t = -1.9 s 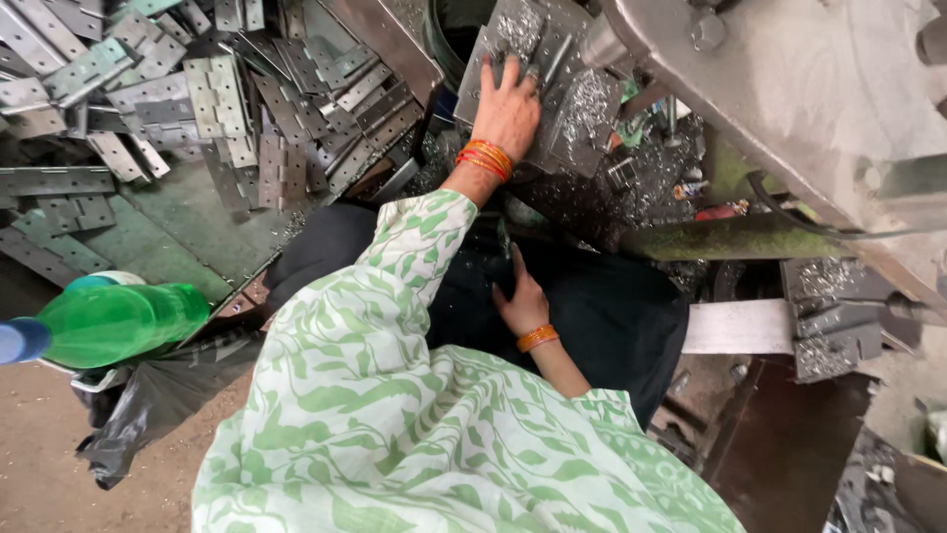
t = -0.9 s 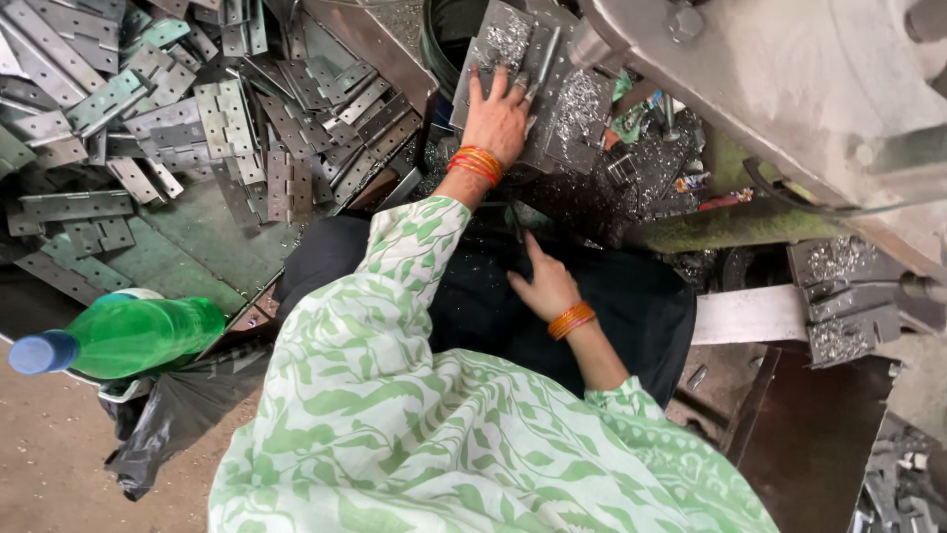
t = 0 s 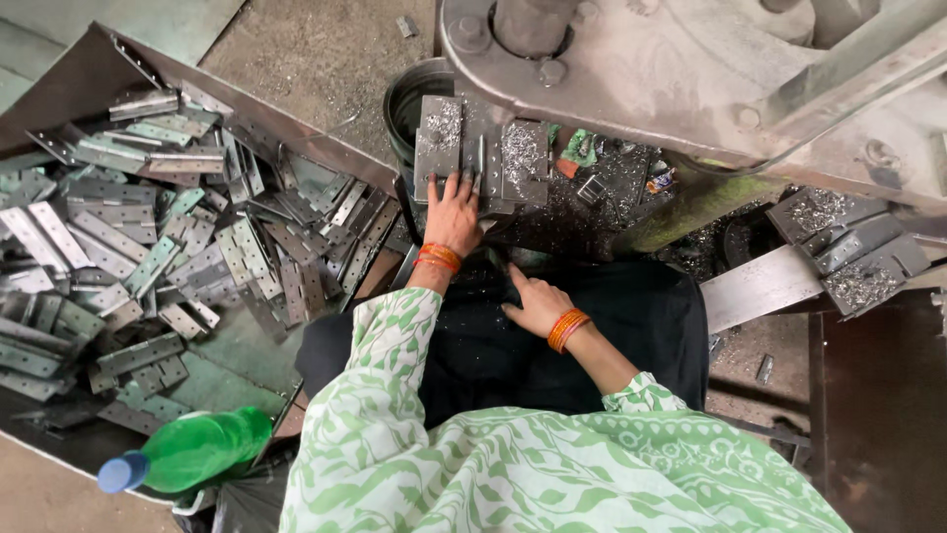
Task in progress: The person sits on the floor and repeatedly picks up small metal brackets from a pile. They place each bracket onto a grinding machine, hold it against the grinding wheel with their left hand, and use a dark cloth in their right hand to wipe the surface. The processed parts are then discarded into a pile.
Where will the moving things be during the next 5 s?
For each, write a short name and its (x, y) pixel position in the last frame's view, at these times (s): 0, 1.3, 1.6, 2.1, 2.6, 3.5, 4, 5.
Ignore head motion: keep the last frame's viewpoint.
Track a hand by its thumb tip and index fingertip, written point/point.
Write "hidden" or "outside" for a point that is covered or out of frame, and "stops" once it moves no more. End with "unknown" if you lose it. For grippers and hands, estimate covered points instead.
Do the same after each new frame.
steel butt hinge: (481, 166) (506, 180) (486, 176) (483, 161) (484, 161) (486, 147) (482, 141) (484, 136)
bent metal lever with dark cloth-wrapped grip: (496, 259) hidden hidden (497, 267) (501, 265) (497, 277) (492, 279) (499, 273)
left hand: (477, 220)/(473, 185) (461, 198)/(457, 167) (489, 207)/(479, 192) (478, 199)/(474, 186) (478, 196)/(475, 183) (475, 184)/(474, 170) (473, 177)/(470, 169) (478, 183)/(474, 167)
right hand: (506, 310)/(514, 261) (512, 224)/(501, 198) (505, 241)/(502, 202) (509, 327)/(517, 274) (512, 312)/(523, 265) (500, 327)/(509, 279) (499, 326)/(506, 279) (505, 320)/(514, 270)

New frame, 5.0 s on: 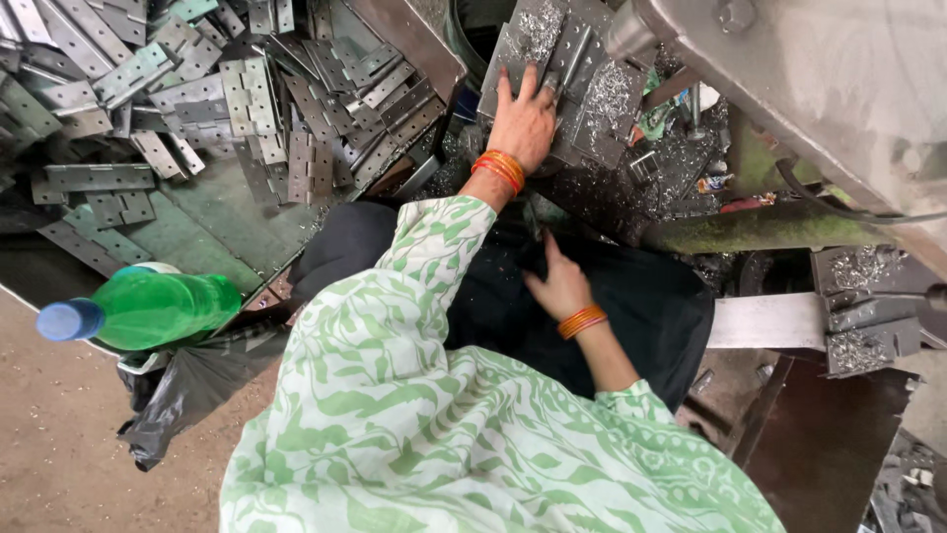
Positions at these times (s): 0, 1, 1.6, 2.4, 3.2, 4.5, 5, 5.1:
steel butt hinge: (570, 65) (427, 79) hidden hidden hidden hidden hidden hidden
steel butt hinge: hidden hidden (286, 79) (554, 114) (563, 91) (566, 78) (571, 71) (575, 67)
bent metal lever with dark cloth-wrapped grip: (533, 221) (504, 209) (512, 207) (543, 214) (524, 226) (520, 233) (529, 225) (521, 236)
left hand: (544, 117)/(545, 98) (404, 87)/(389, 58) (331, 119)/(284, 96) (549, 176)/(559, 151) (538, 140)/(534, 122) (542, 124)/(542, 109) (549, 109)/(548, 99) (549, 107)/(548, 97)
right hand: (524, 271)/(549, 223) (523, 260)/(542, 219) (524, 259)/(542, 214) (532, 255)/(551, 212) (519, 279)/(541, 231) (512, 288)/(534, 240) (527, 281)/(547, 235) (515, 293)/(536, 246)

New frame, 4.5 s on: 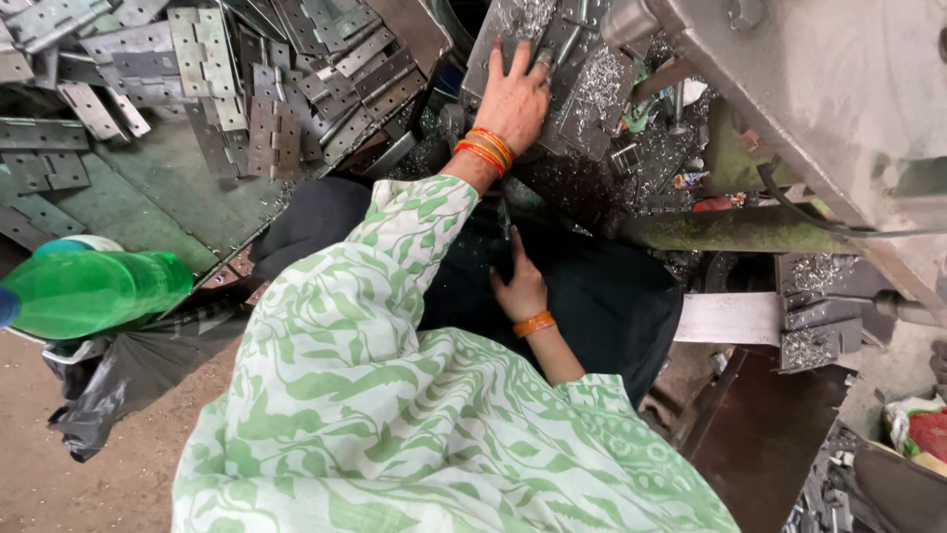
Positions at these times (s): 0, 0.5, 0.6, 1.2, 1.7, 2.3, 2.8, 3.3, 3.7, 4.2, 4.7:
steel butt hinge: (562, 56) (568, 50) (573, 46) (563, 45) (562, 44) (540, 119) (565, 131) (543, 103) (551, 80) (554, 73) (554, 61)
bent metal lever with dark cloth-wrapped grip: (503, 215) (514, 207) (504, 218) (509, 207) (511, 208) (519, 203) (524, 208) (524, 208) (524, 208) (505, 213) (504, 212)
left hand: (534, 102)/(535, 88) (543, 88)/(542, 77) (542, 85)/(542, 75) (540, 89)/(537, 74) (532, 91)/(533, 73) (510, 156)/(511, 137) (537, 120)/(549, 102) (525, 102)/(531, 67) (531, 124)/(527, 106) (529, 127)/(531, 106) (528, 106)/(530, 87)
right hand: (490, 271)/(516, 224) (507, 265)/(530, 219) (492, 277)/(517, 230) (502, 266)/(526, 217) (499, 262)/(526, 216) (511, 252)/(536, 209) (559, 192)/(592, 150) (540, 159)/(543, 131) (523, 241)/(549, 194) (493, 270)/(520, 226) (496, 270)/(520, 221)

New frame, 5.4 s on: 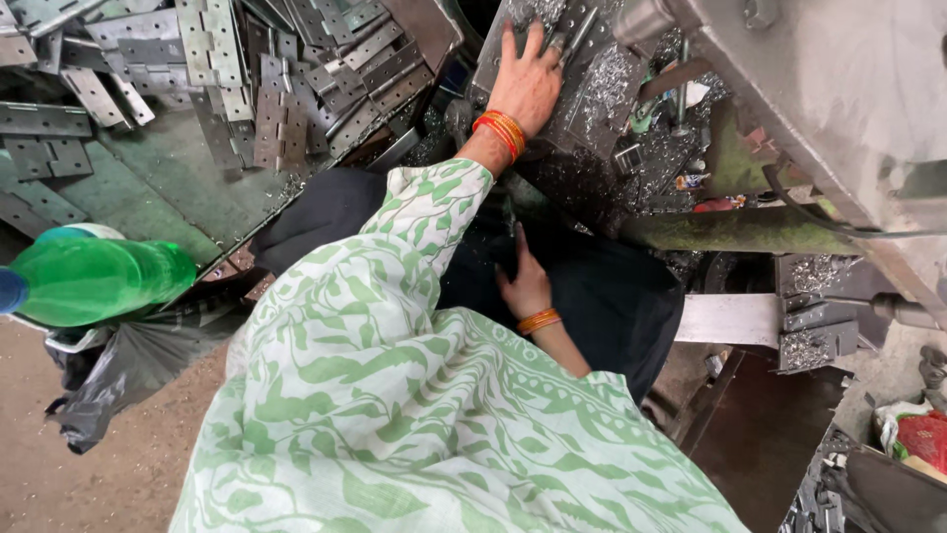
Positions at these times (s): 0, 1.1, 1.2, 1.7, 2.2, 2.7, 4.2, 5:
steel butt hinge: (577, 41) (533, 23) (477, 28) hidden hidden hidden hidden hidden
steel butt hinge: hidden hidden hidden (372, 43) (376, 35) outside (561, 54) (564, 37)
bent metal lever with dark cloth-wrapped grip: (509, 209) (515, 190) (515, 188) (510, 182) (520, 180) (522, 180) (521, 178) (514, 178)
left hand: (546, 83)/(548, 66) (532, 52)/(525, 24) (478, 23)/(469, 8) (391, 73)/(393, 59) (384, 74)/(391, 47) (379, 3)/outside (534, 94)/(536, 78) (535, 71)/(536, 58)
right hand: (497, 268)/(521, 222) (509, 258)/(533, 210) (514, 251)/(535, 205) (511, 244)/(531, 197) (515, 241)/(536, 193) (513, 240)/(536, 190) (509, 242)/(534, 195) (504, 240)/(528, 193)

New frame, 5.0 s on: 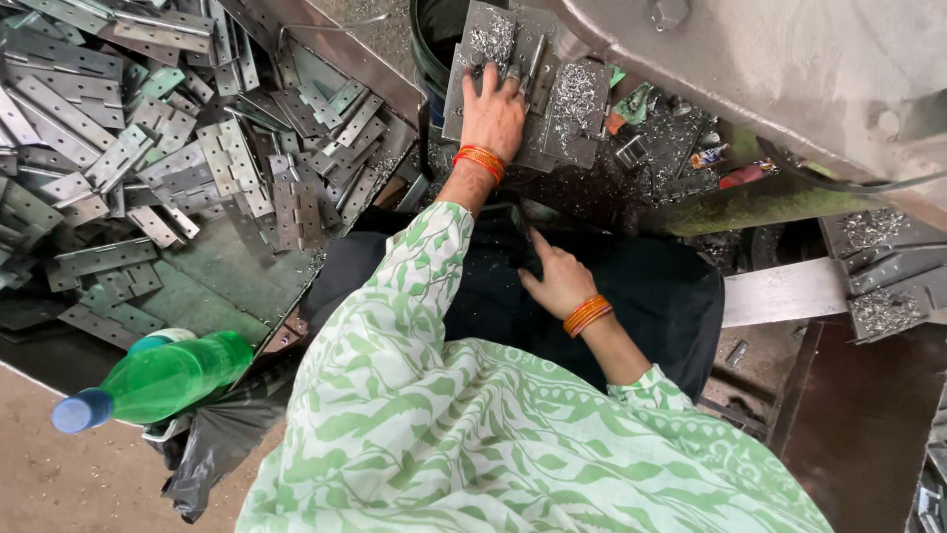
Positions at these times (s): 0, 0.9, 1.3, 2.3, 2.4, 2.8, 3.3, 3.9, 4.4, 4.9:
steel butt hinge: (533, 73) (534, 65) (530, 75) (555, 159) (570, 153) (531, 124) (526, 102) (526, 91) (527, 82) (529, 70)
bent metal lever with dark cloth-wrapped grip: (516, 216) (509, 236) (515, 221) (528, 224) (528, 224) (528, 224) (521, 223) (519, 223) (513, 235) (506, 241)
left hand: (513, 111)/(512, 98) (518, 106)/(518, 86) (518, 119)/(518, 95) (516, 156)/(521, 135) (535, 145)/(533, 133) (508, 134)/(499, 107) (513, 146)/(507, 133) (512, 143)/(508, 132) (514, 132)/(511, 117) (511, 119)/(511, 102)
right hand: (522, 276)/(535, 225) (507, 296)/(522, 245) (520, 280)/(535, 227) (564, 202)/(593, 155) (574, 176)/(593, 151) (535, 179)/(533, 154) (523, 279)/(536, 228) (521, 281)/(535, 228) (511, 295)/(528, 243) (504, 303)/(517, 252)

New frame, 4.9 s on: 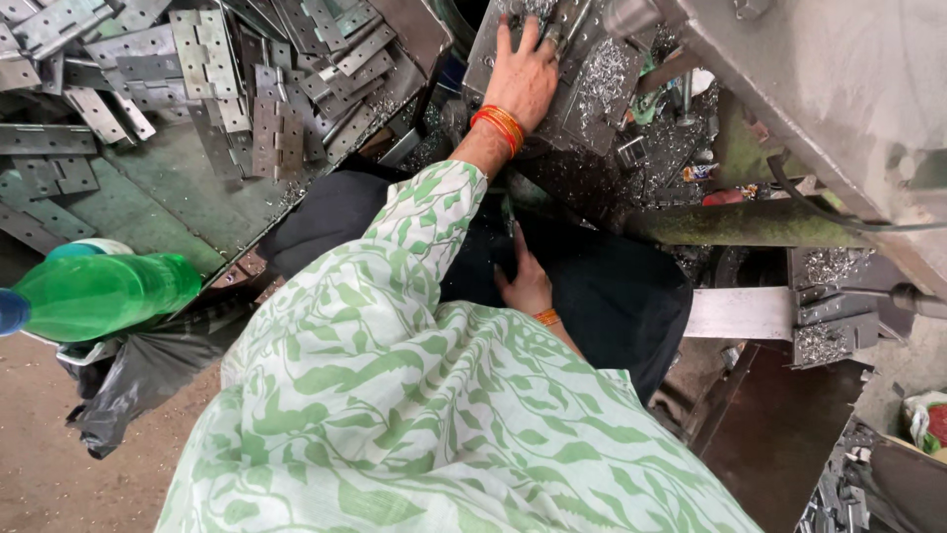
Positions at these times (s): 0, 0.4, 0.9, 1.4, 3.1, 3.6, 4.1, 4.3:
steel butt hinge: hidden hidden hidden hidden (249, 1) (382, 30) (556, 67) (562, 84)
bent metal lever with dark cloth-wrapped grip: (507, 209) (525, 192) (511, 207) (505, 193) (510, 182) (516, 182) stops
left hand: (541, 83)/(545, 66) (544, 95)/(543, 75) (547, 89)/(550, 70) (340, 5)/(336, 14) (281, 21)/(275, 10) outside (525, 113)/(550, 81) (540, 141)/(561, 115)
right hand: (495, 269)/(519, 220) (521, 250)/(538, 203) (502, 266)/(524, 220) (507, 248)/(523, 202) (511, 244)/(530, 194) (513, 243)/(532, 191) (516, 234)/(533, 187) (514, 235)/(529, 189)

